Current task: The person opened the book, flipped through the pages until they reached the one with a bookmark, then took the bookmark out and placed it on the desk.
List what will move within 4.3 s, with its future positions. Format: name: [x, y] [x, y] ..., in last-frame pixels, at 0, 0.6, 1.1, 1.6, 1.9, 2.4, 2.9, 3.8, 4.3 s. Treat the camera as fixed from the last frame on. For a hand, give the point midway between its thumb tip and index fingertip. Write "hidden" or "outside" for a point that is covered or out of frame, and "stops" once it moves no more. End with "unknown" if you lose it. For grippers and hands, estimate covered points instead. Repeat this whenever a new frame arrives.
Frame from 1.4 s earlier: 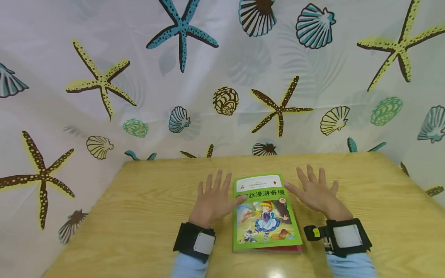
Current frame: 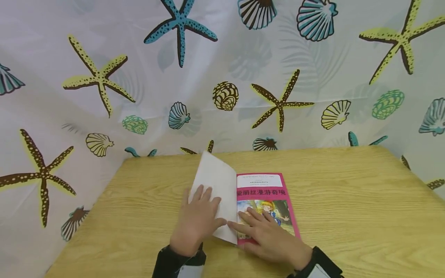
left hand: [227, 206] [219, 220] stops
right hand: [234, 231] [279, 208] [285, 207] [281, 205] [278, 202] [238, 230] [236, 241] [251, 222] [277, 206]

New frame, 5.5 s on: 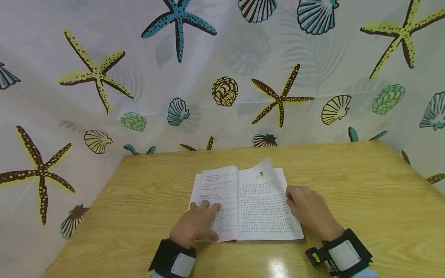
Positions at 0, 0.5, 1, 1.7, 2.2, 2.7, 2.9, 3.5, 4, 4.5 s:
left hand: [221, 219] [222, 218] [216, 192] [225, 218] [223, 218] [223, 218] [223, 218] [223, 218] [223, 218] [217, 192]
right hand: [286, 197] [245, 220] [240, 228] [241, 226] [269, 205] [282, 200] [280, 197] [282, 190] [242, 208] [239, 229]

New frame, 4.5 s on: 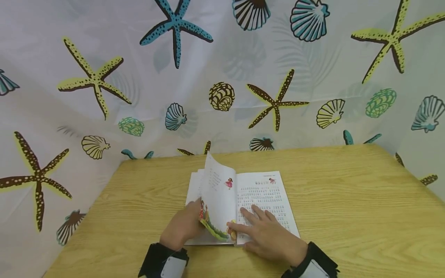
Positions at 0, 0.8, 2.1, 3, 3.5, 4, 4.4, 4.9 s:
left hand: [214, 196] [225, 221] [225, 221] [227, 219] [221, 197] [229, 221] stops
right hand: [236, 232] [237, 229] [282, 200] [238, 217] [235, 231] [235, 232] [236, 231] [255, 214]

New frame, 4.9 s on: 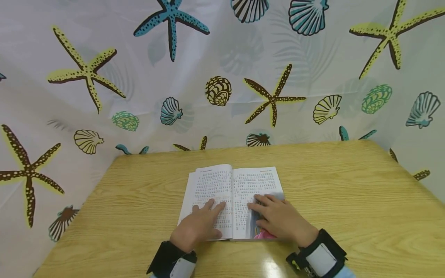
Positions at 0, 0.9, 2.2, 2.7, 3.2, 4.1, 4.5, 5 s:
left hand: [225, 216] [225, 216] [224, 212] [205, 179] [226, 213] [225, 217] stops
right hand: [251, 210] [276, 206] [235, 229] [239, 226] [239, 227] [269, 203] stops

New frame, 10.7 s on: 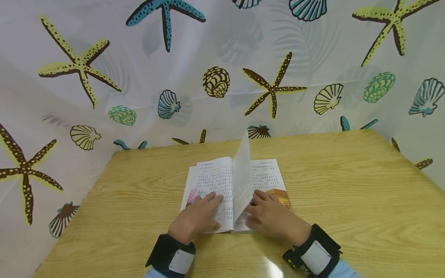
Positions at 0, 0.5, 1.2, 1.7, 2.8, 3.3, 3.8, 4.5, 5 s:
left hand: [224, 209] [223, 208] [223, 192] unknown
right hand: [245, 210] [238, 212] [234, 218] unknown

